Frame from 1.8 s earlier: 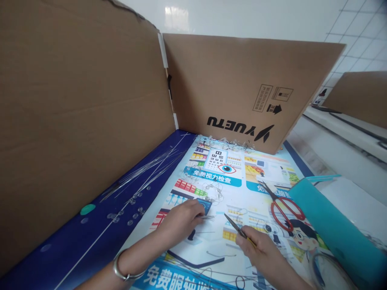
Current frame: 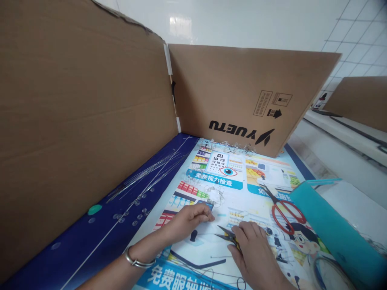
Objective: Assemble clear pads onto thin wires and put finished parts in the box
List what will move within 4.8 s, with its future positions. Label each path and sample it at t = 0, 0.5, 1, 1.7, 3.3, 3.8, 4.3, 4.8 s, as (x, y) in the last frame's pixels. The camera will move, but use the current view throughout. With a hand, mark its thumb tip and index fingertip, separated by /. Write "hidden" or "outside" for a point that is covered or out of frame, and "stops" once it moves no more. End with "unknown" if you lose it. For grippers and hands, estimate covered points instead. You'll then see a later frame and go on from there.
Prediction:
red-handled scissors: (281, 209) (281, 209) (281, 208) (305, 221) outside (362, 274) (320, 250) (293, 234)
thin wire with clear pads: (215, 217) (215, 223) (214, 213) (251, 234) outside hidden hidden hidden
left hand: (208, 215)/(214, 220) (208, 219)/(214, 224) (212, 215)/(213, 223) (251, 232)/(251, 242) outside outside (259, 220)/(264, 225) (207, 217)/(209, 223)
right hand: (234, 245)/(232, 232) (249, 233)/(244, 225) (291, 217)/(286, 205) (297, 218)/(292, 201) outside unknown

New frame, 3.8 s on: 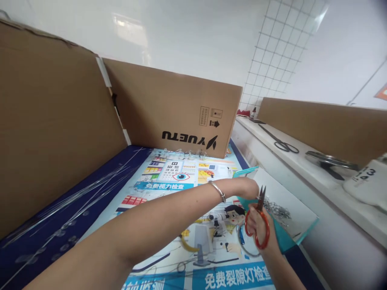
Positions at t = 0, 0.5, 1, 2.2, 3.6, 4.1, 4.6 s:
red-handled scissors: (247, 219) (233, 214) (222, 211) (205, 196) stops
thin metal wire: hidden hidden hidden hidden hidden (155, 255) (159, 243)
left hand: (251, 198)/(258, 204) (179, 203)/(186, 207) (145, 218)/(148, 223) (144, 220)/(148, 220) (143, 251)/(147, 257) (144, 259)/(147, 265) (143, 249)/(145, 258)

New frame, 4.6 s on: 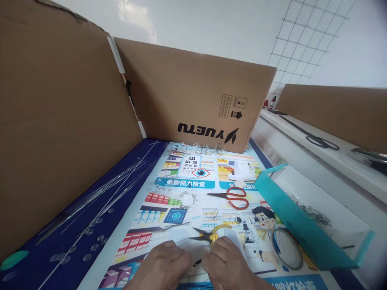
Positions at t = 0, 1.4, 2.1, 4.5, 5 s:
thin metal wire: (200, 259) (196, 269) (199, 263) hidden hidden
left hand: (183, 266)/(188, 278) (186, 266)/(189, 277) (186, 267)/(184, 284) (184, 263)/(192, 256) (185, 259)/(193, 254)
right hand: (209, 261)/(208, 270) (208, 272)/(204, 279) (211, 269)/(209, 277) (280, 235)/(276, 234) (268, 230)/(269, 223)

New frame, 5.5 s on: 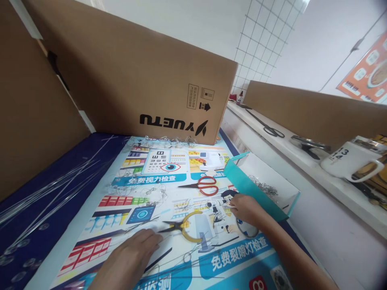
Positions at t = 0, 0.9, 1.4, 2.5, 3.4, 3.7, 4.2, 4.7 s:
yellow-handled pliers: (184, 226) (184, 226) (184, 226) (184, 226) (184, 226) (184, 226) (183, 226) (177, 228)
thin metal wire: hidden hidden hidden (148, 235) (149, 230) (146, 228) (138, 223) (135, 224)
left hand: (155, 245)/(164, 241) (159, 245)/(166, 242) (161, 245)/(167, 244) (145, 239)/(142, 249) (146, 229)/(141, 240) (145, 225)/(140, 235) (135, 223)/(136, 231) (133, 233)/(135, 238)
right hand: (235, 207)/(236, 208) (232, 204)/(231, 204) (226, 205)/(227, 201) (157, 236)/(155, 241) unknown

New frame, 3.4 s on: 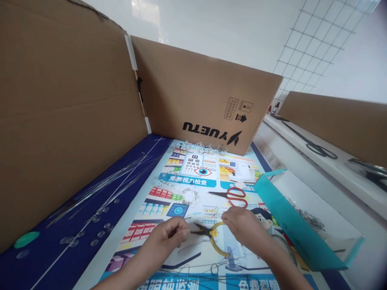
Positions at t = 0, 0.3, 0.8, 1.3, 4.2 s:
thin metal wire: (191, 230) (189, 228) (185, 221) (185, 221) (182, 224)
left hand: (189, 229)/(184, 237) (189, 225)/(184, 232) (184, 220)/(182, 227) (185, 230)/(184, 234) (181, 231)/(180, 237)

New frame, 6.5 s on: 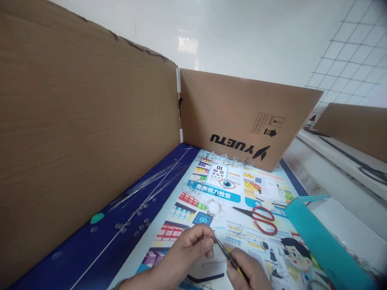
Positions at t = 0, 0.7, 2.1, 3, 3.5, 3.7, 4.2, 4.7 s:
yellow-handled pliers: hidden (236, 259) (234, 251) (233, 249) (231, 250) (232, 253) stops
left hand: (213, 240)/(212, 245) (200, 239)/(207, 250) (215, 244)/(212, 256) (216, 241)/(215, 249) (215, 240)/(213, 248) (215, 240)/(213, 248) (215, 241)/(212, 251) (214, 239)/(212, 246)

